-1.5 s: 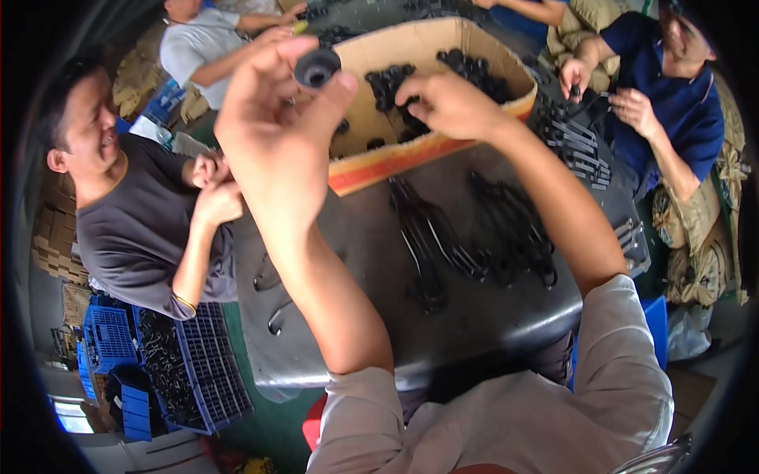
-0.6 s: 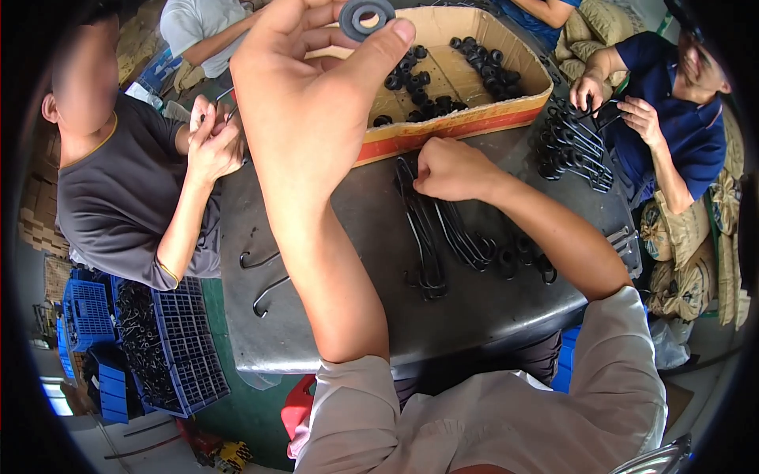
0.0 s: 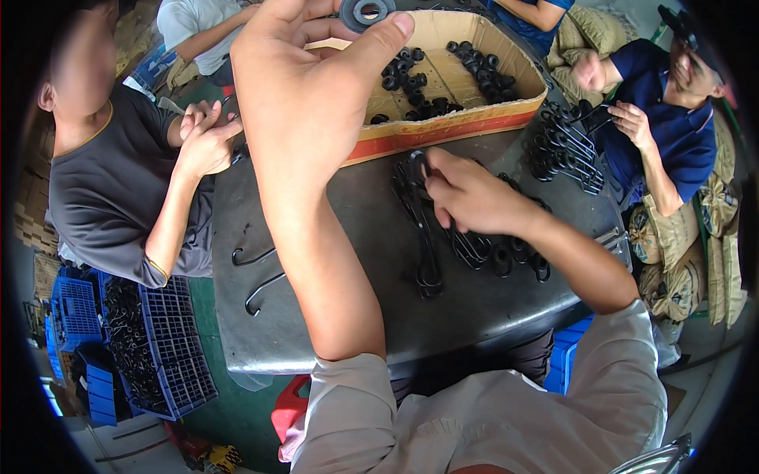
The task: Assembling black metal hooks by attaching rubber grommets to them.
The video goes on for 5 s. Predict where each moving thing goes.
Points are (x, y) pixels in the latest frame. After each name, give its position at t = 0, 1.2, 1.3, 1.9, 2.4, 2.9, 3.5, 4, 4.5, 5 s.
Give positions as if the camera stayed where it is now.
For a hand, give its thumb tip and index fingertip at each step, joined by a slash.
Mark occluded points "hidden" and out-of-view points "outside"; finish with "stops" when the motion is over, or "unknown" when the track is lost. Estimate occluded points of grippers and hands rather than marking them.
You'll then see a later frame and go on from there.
black rubber grommet: (368, 11) (358, 3) (390, 11) hidden hidden hidden hidden hidden hidden (402, 13)
black metal double hook: (420, 196) (438, 202) (459, 208) (508, 217) (476, 206) (486, 221) (471, 225) (461, 222) (481, 233) (526, 169)
left hand: (417, 17)/outside (396, 4)/outside (437, 7)/outside (425, 2)/outside (443, 8)/outside outside outside outside outside (437, 24)/outside
right hand: (437, 184)/(440, 185) (440, 160)/(436, 181) (443, 186)/(441, 209) (515, 214)/(495, 201) (457, 175)/(462, 188) (472, 190)/(474, 201) (455, 191)/(462, 203) (441, 187)/(455, 211) (463, 198)/(472, 219) (519, 107)/(517, 133)

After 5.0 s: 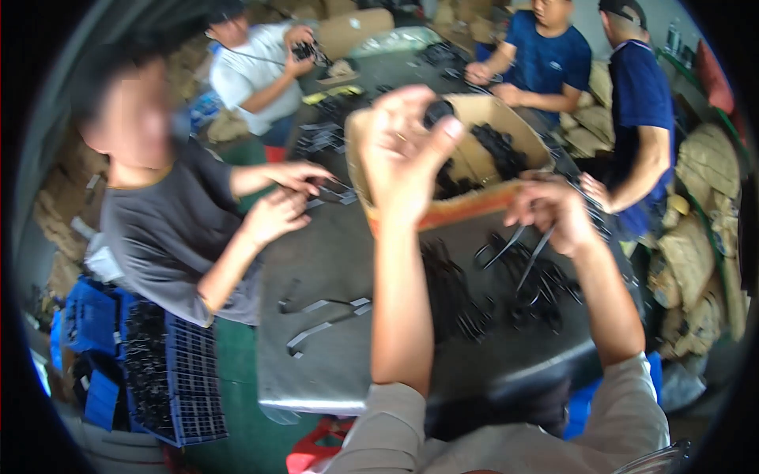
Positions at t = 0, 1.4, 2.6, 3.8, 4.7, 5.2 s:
black rubber grommet: (439, 115) (514, 152) (526, 175) (541, 181) (547, 180) (486, 171)
black metal double hook: (536, 231) (570, 132) (563, 132) (576, 138) (577, 139) (511, 126)
left hand: (464, 123)/(431, 89) (511, 173)/(521, 138) (526, 189)/(530, 156) (543, 200)/(553, 169) (559, 215)/(557, 160) (508, 180)/(487, 152)
right hand: (529, 180)/(529, 202) (577, 92)/(582, 116) (568, 98)/(572, 121) (582, 100)/(589, 121) (583, 101)/(594, 119) (521, 94)/(535, 109)

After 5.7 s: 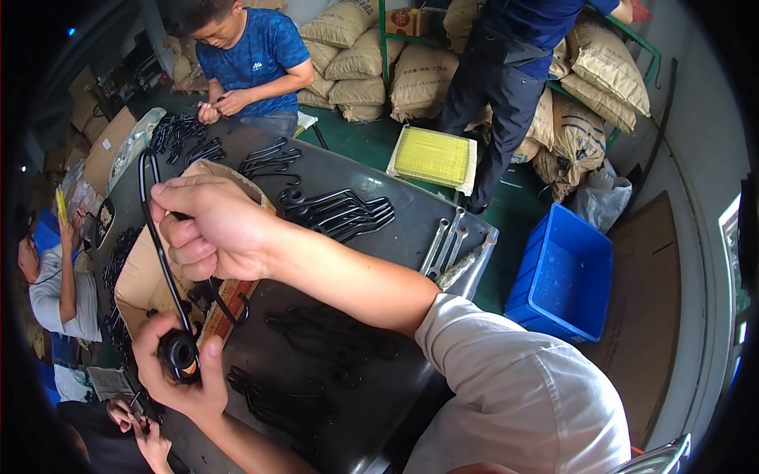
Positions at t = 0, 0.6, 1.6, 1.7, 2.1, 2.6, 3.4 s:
black rubber grommet: (178, 350) (213, 328) (207, 469) outside outside (295, 465) (267, 433)
black metal double hook: (168, 273) (179, 274) (120, 421) (142, 441) (217, 455) (234, 432) (219, 390)
left hand: (204, 335)/(168, 320) (233, 305)/(228, 313) (146, 437)/(149, 423) (167, 457)/(173, 443) (237, 464)/(239, 457) (256, 443)/(261, 440) (223, 402)/(232, 398)
right hand: (157, 189)/(161, 216) (156, 240)/(158, 255) (518, 374)/(512, 374) (513, 377)/(513, 376) (503, 384)/(502, 379) (501, 377)/(504, 372) (520, 299)/(473, 254)

